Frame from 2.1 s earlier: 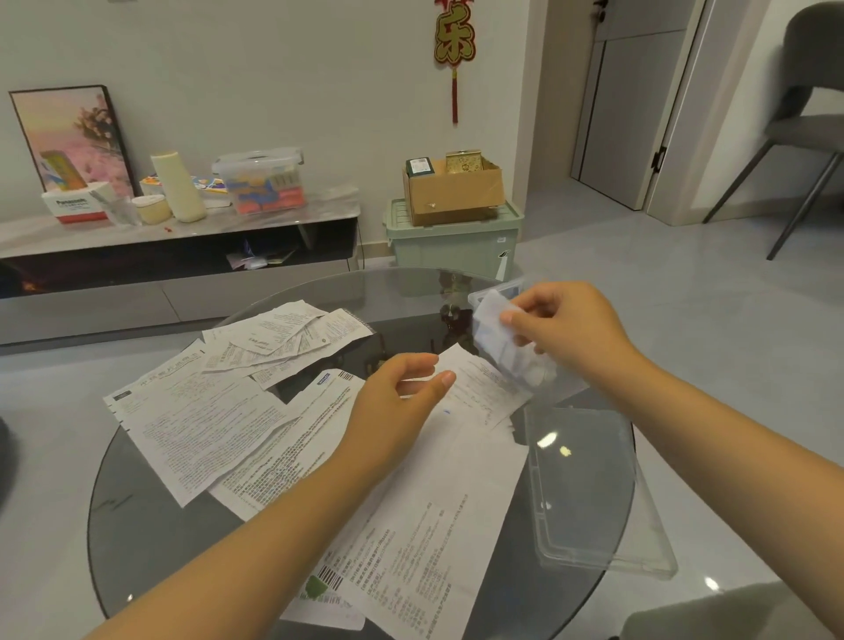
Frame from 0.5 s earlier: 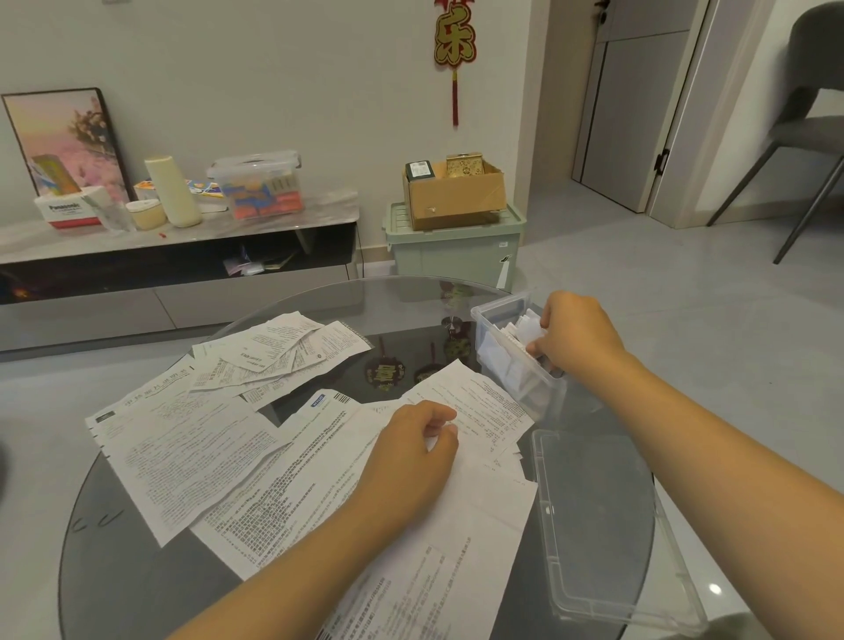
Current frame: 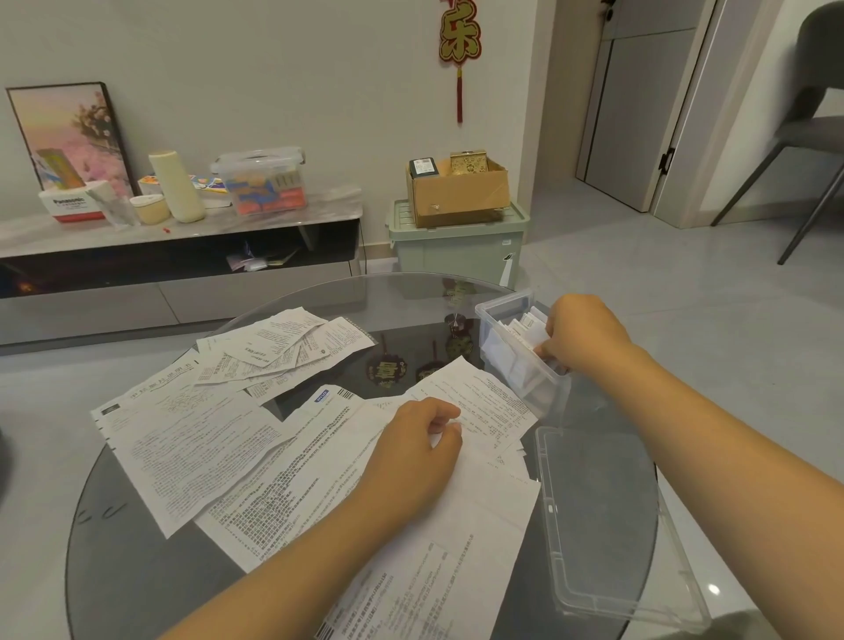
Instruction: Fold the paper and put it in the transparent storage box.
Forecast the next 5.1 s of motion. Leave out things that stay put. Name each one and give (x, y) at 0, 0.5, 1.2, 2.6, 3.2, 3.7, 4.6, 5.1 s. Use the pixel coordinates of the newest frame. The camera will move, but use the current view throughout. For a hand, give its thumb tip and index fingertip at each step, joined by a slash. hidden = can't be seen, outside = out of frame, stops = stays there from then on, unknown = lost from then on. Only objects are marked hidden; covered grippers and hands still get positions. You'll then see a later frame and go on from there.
large white leaflet with barcode: (448, 548) (448, 548) (429, 556) (423, 560) (415, 504) (394, 503) (388, 513) (411, 533)
left hand: (455, 413)/(461, 402) (454, 415)/(460, 404) (438, 492)/(423, 437) (421, 593)/(426, 498) (399, 598)/(402, 462) (362, 465)/(371, 476) (370, 531)/(373, 446) (399, 604)/(406, 484)
right hand: (541, 349)/(557, 348) (541, 335)/(521, 338) (497, 364)/(477, 358) (461, 522)/(455, 495) (437, 448)/(434, 448) (429, 477)/(427, 448) (402, 487)/(399, 417) (441, 582)/(403, 479)

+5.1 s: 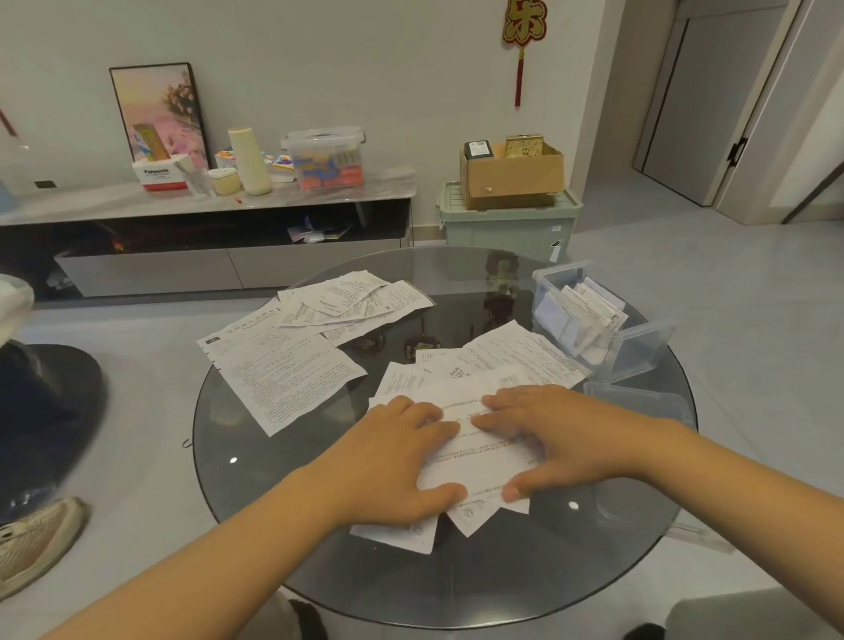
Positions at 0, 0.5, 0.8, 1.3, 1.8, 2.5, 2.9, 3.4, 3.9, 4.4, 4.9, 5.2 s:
large white leaflet with barcode: (472, 446) (469, 412) (460, 391) (437, 399) (453, 432) (463, 409) (464, 392) (461, 391) (469, 383) (467, 373) (462, 381) (462, 386)
left hand: (464, 492)/(466, 414) (459, 439)/(460, 422) (436, 393)/(436, 355) (434, 413)/(422, 364) (449, 442)/(452, 401) (464, 400)/(454, 443) (454, 418)/(462, 401) (466, 414)/(444, 346) (462, 390)/(465, 393) (455, 392)/(450, 354) (452, 380)/(442, 349) (469, 389)/(467, 365)
right hand: (496, 489)/(463, 410) (487, 414)/(488, 409) (491, 372)/(479, 346) (455, 403)/(438, 390) (471, 451)/(447, 408) (478, 441)/(473, 441) (488, 400)/(495, 398) (477, 411)/(478, 369) (489, 395)/(472, 392) (472, 386)/(466, 344) (467, 378)/(479, 341) (458, 384)/(456, 369)

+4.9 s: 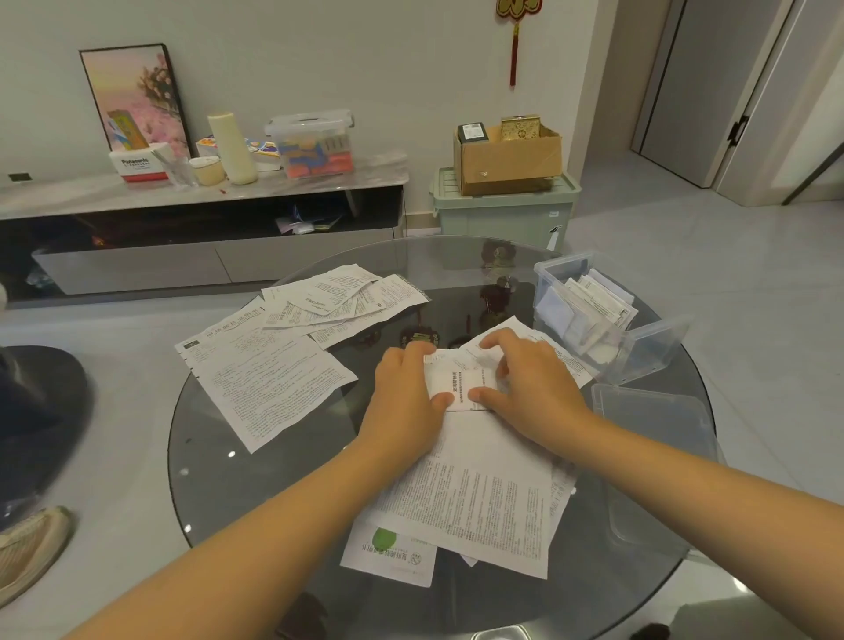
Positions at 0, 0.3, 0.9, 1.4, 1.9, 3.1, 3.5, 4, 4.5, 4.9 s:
large white leaflet with barcode: (460, 385) (461, 391) (485, 356) (530, 341) (630, 254) (608, 276) (617, 272) hidden hidden hidden
white leaflet with round blue logo: (468, 491) (468, 491) (468, 491) (468, 491) (468, 491) (468, 491) (468, 491) (468, 491) (468, 491) (470, 468)
left hand: (449, 386)/(438, 351) (469, 395)/(466, 368) (472, 347)/(467, 361) (516, 340)/(514, 328) (557, 268)/(576, 268) (613, 280)/(598, 303) (609, 283)/(620, 286) (615, 271)/(620, 260) (499, 386)/(504, 368) (463, 463)/(464, 439)
right hand: (466, 383)/(478, 342) (456, 391)/(453, 372) (498, 341)/(484, 342) (532, 339)/(538, 339) (659, 244)/(642, 260) (638, 283)/(631, 295) (652, 286)/(647, 287) (665, 240)/(638, 229) (527, 344)/(502, 340) (518, 484)/(487, 448)

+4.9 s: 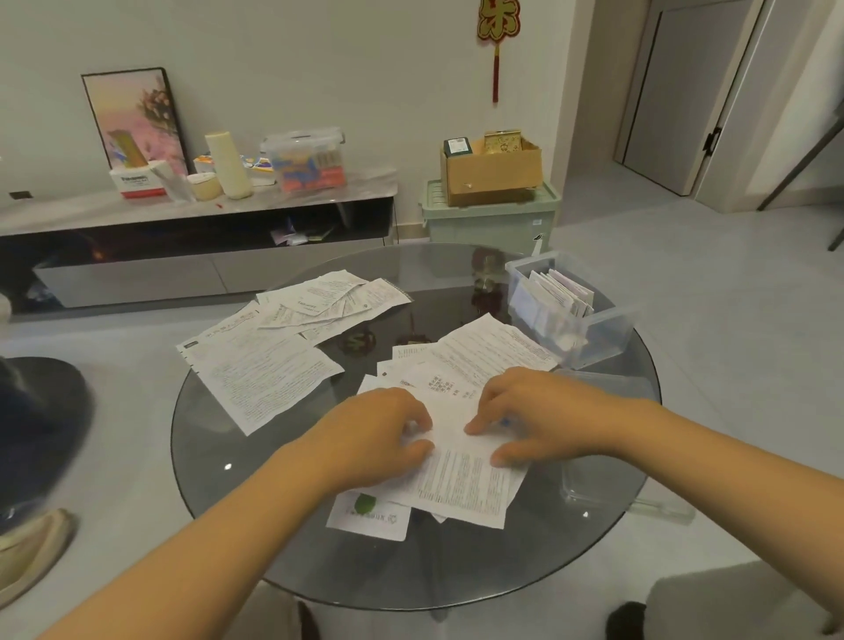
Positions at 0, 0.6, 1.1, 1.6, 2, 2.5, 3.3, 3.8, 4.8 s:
white leaflet with round blue logo: (451, 455) (445, 435) (442, 430) (444, 433) (428, 397) (425, 404) (419, 406) (434, 392) (440, 407)
left hand: (435, 438)/(438, 419) (440, 471)/(443, 413) (442, 515)/(458, 423) (446, 485)/(453, 448) (398, 403)/(402, 417) (390, 424)/(383, 354) (397, 420)/(402, 411) (413, 410)/(402, 376) (437, 417)/(423, 405)
right hand: (483, 455)/(458, 426) (470, 472)/(446, 453) (463, 476)/(437, 448) (449, 451)/(450, 453) (430, 411)/(433, 372) (430, 415)/(429, 335) (424, 404)/(422, 408) (439, 405)/(470, 414) (441, 404)/(435, 404)

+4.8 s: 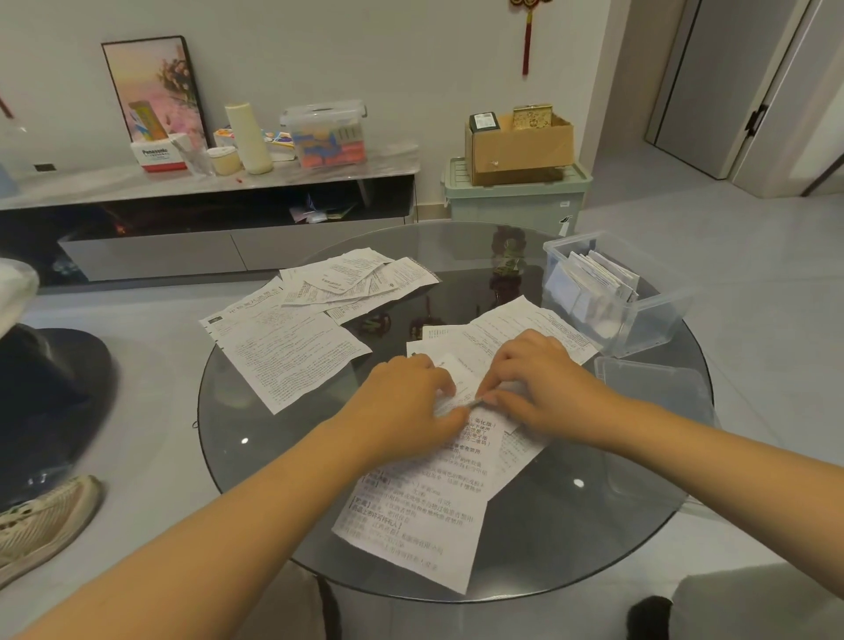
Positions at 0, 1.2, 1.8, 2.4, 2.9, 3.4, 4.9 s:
white leaflet with round blue logo: (464, 391) (458, 335) (596, 227) (637, 239) (620, 259) (630, 263) hidden
white leaflet with QR codes: (429, 495) (429, 495) (429, 495) (429, 495) (429, 495) (429, 495) (448, 413)
left hand: (472, 402)/(455, 389) (452, 322)/(452, 332) (575, 207)/(572, 191) (625, 255)/(630, 265) (612, 258)/(604, 279) (624, 256)/(631, 256) (460, 462)/(462, 406)
right hand: (476, 388)/(469, 388) (459, 330)/(456, 335) (616, 214)/(606, 225) (662, 240)/(660, 238) (643, 262)/(643, 268) (655, 254)/(630, 247) (476, 488)/(446, 429)

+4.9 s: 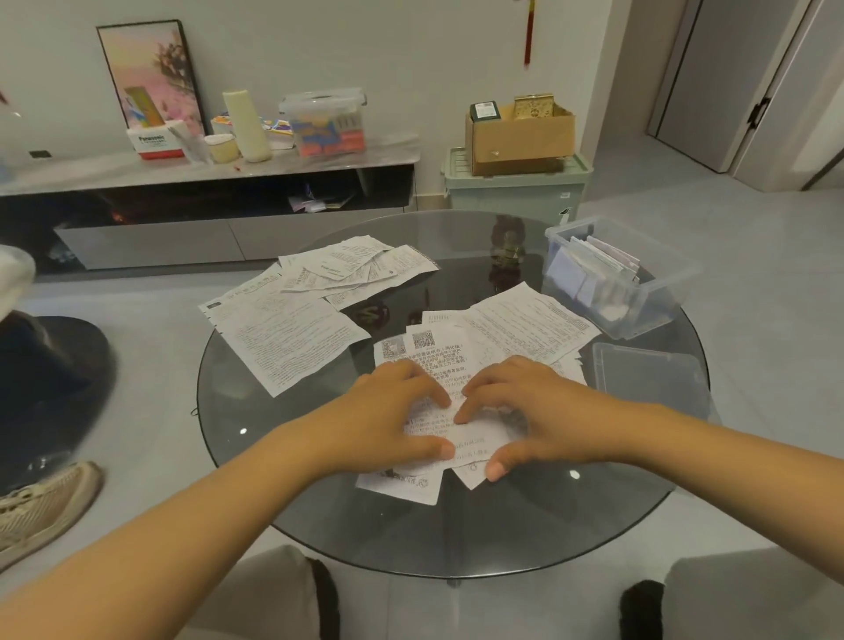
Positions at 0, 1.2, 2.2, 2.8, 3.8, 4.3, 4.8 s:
white leaflet with QR codes: (446, 402) (428, 369) (433, 371) (439, 379) (505, 321) (558, 276) (620, 262)
left hand: (457, 446)/(459, 392) (411, 387)/(383, 303) (418, 375)/(420, 365) (442, 381)/(427, 359) (524, 297)/(519, 293) (600, 244)/(590, 231) (622, 236)/(627, 245)
right hand: (473, 471)/(444, 414) (449, 372)/(459, 296) (447, 369)/(435, 343) (445, 365)/(443, 367) (540, 288)/(540, 291) (619, 220)/(618, 220) (662, 200)/(659, 221)

